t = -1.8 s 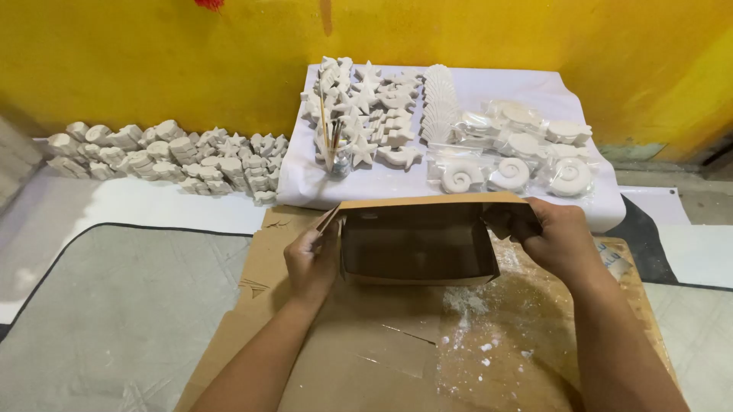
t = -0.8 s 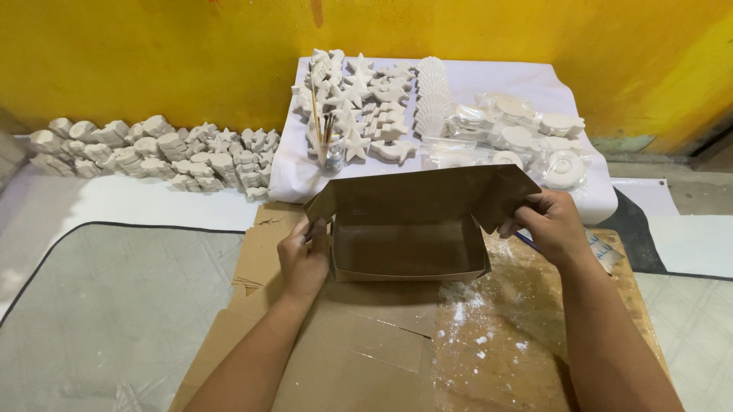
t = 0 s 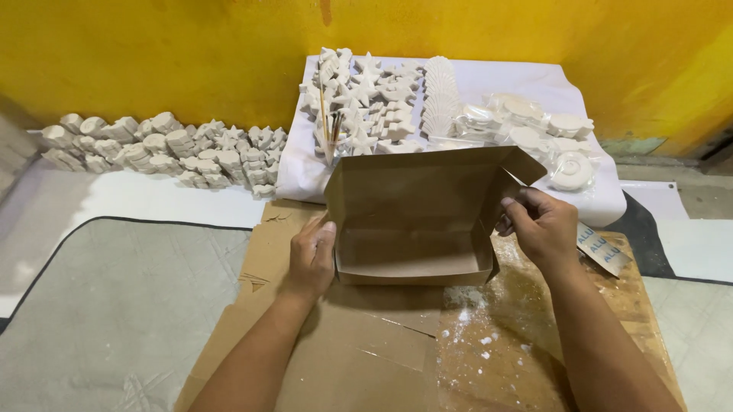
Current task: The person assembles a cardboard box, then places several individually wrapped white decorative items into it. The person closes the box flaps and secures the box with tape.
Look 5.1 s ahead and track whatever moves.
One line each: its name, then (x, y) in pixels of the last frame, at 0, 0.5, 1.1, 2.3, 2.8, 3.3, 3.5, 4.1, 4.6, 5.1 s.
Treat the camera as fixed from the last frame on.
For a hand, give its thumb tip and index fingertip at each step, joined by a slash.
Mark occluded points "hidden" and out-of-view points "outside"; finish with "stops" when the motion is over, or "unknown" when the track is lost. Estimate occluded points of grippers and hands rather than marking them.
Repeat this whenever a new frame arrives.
brown cardboard box: (417, 217) (420, 230) (434, 247) (446, 264) (450, 276) (441, 283) (436, 282) (441, 286) (445, 288) (422, 289)
left hand: (331, 217)/(345, 227) (345, 231)/(348, 217) (346, 257)/(351, 234) (352, 277)/(381, 235) (368, 321)/(389, 245) (355, 332)/(386, 241) (355, 334)/(386, 239) (354, 329)/(386, 242) (389, 287)/(396, 243) (379, 269)/(375, 210)
right hand: (506, 201)/(503, 206) (504, 214)/(505, 212) (499, 235)/(509, 235) (486, 265)/(493, 262) (488, 278)/(494, 275) (488, 283)/(494, 279) (485, 285)/(491, 281) (483, 293)/(488, 288) (461, 256)/(466, 252) (450, 231)/(456, 227)

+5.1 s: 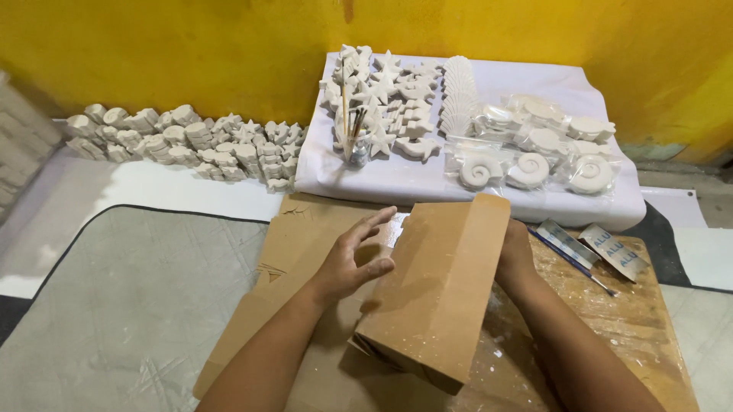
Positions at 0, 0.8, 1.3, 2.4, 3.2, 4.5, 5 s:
brown cardboard box: (435, 291) (374, 298) (376, 302) (357, 305) (353, 306) (374, 288) (379, 291)
left hand: (396, 269)/(392, 210) (373, 223)/(390, 209) (374, 225)/(386, 213) (379, 289)/(365, 190) (380, 286)/(360, 188) (357, 217)/(367, 213) (369, 225)/(373, 196)
right hand: (465, 233)/(471, 229) (414, 224)/(404, 219) (417, 233)/(417, 220) (380, 223)/(387, 227) (378, 248)/(389, 220) (413, 210)/(414, 213) (416, 222)/(430, 225)

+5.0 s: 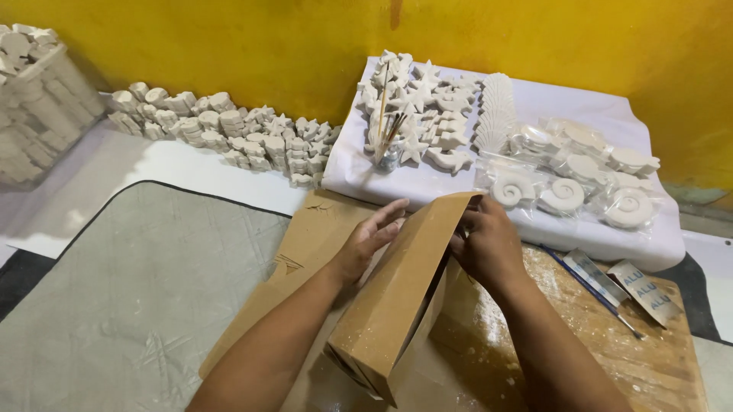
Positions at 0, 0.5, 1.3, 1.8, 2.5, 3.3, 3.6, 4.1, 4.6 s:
brown cardboard box: (399, 295) (411, 293) (447, 264) (436, 249) (409, 241) (419, 239) (423, 243) stops
wrapped white spiral shell: (511, 189) (511, 189) (511, 189) (511, 189) (511, 189) (514, 182) (630, 190) (400, 266) (385, 272)
left hand: (399, 227)/(404, 199) (401, 255)/(415, 205) (393, 312)/(416, 218) (358, 214)/(369, 191) (321, 206)/(330, 192) (330, 215)/(337, 195) (342, 228)/(344, 202) (347, 236)/(351, 206) (348, 236)/(352, 207)
right hand: (444, 231)/(458, 235) (446, 231)/(458, 236) (523, 272)/(542, 270) (493, 267)/(507, 242) (505, 206)/(528, 168) (512, 198)/(526, 186) (625, 187)/(648, 186) (379, 267)/(389, 240) (379, 267)/(388, 238)

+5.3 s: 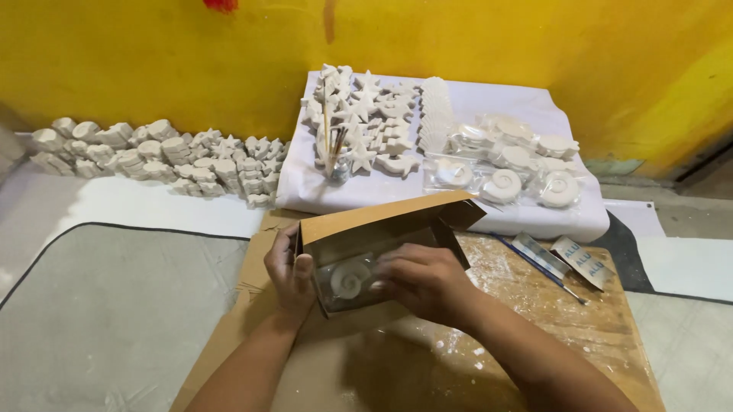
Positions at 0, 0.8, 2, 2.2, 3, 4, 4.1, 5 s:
wrapped white spiral shell: (500, 185) (505, 183) (466, 253) (422, 253) (465, 245) (387, 255) (384, 255) (366, 254)
left hand: (303, 258)/(310, 225) (309, 257)/(312, 227) (304, 256)/(306, 224) (305, 258)/(307, 229) (305, 255)/(303, 226) (394, 273)/(387, 259) (386, 272)/(386, 265) (381, 287)/(375, 254)
right hand: (373, 282)/(373, 276) (490, 183)/(528, 194) (476, 273)/(475, 233) (441, 266)/(420, 238) (465, 239)/(468, 224) (396, 260)/(407, 250) (398, 257)/(407, 250) (411, 286)/(399, 251)

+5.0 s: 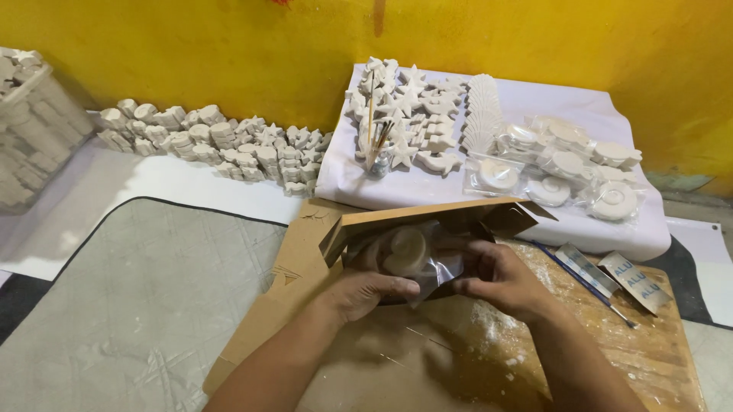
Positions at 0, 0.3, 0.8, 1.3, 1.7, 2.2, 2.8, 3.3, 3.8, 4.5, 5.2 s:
wrapped white spiral shell: (404, 251) (409, 256) (418, 261) (418, 258) (418, 260) (419, 265) (423, 275) (421, 267) (429, 273) (429, 277) (431, 285)
left hand: (419, 284)/(413, 251) (414, 294)/(408, 264) (402, 247)/(413, 245) (412, 263)/(424, 259) (411, 273)/(415, 263) (408, 279)/(424, 275) (437, 310)/(421, 256) (435, 309)/(421, 249) (420, 261)/(413, 277) (392, 293)/(396, 259) (388, 292)/(390, 269)
right hand: (447, 287)/(437, 251) (455, 278)/(450, 267) (449, 278)/(436, 273) (434, 281)/(445, 283) (432, 272)/(449, 236) (450, 284)/(441, 254) (429, 279)/(437, 256) (422, 281)/(427, 267) (443, 278)/(444, 256) (420, 274)/(444, 247) (421, 301)/(454, 289)

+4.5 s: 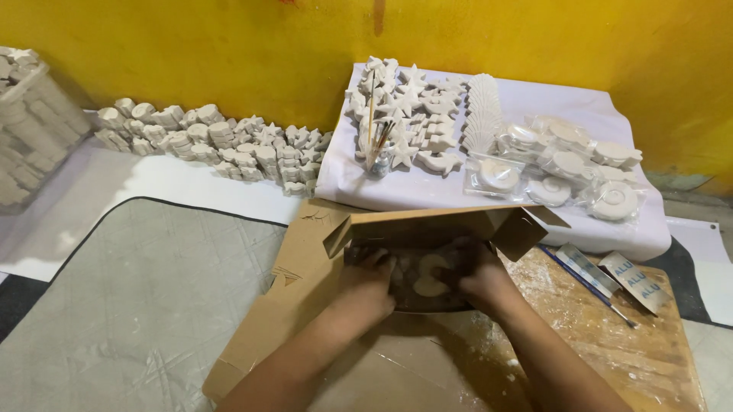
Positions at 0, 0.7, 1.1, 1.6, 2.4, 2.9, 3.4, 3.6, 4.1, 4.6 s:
wrapped white spiral shell: (614, 200) (614, 200) (614, 200) (614, 200) (613, 194) (641, 199) (649, 257) (523, 285) (481, 266) (464, 269)
left hand: (392, 291)/(396, 257) (389, 291)/(391, 267) (392, 289)/(385, 270) (434, 326)/(438, 281) (426, 308)/(432, 274) (426, 315)/(430, 275) (427, 314)/(430, 274) (425, 310)/(434, 277) (412, 303)/(437, 278) (418, 304)/(433, 278)
right hand: (421, 272)/(444, 245) (421, 299)/(454, 287) (444, 296)/(458, 288) (632, 200)/(632, 199) (597, 198)/(646, 194) (630, 193)/(645, 207) (660, 262)/(653, 252) (516, 287)/(527, 260) (484, 280)/(516, 254) (464, 262)/(473, 266)

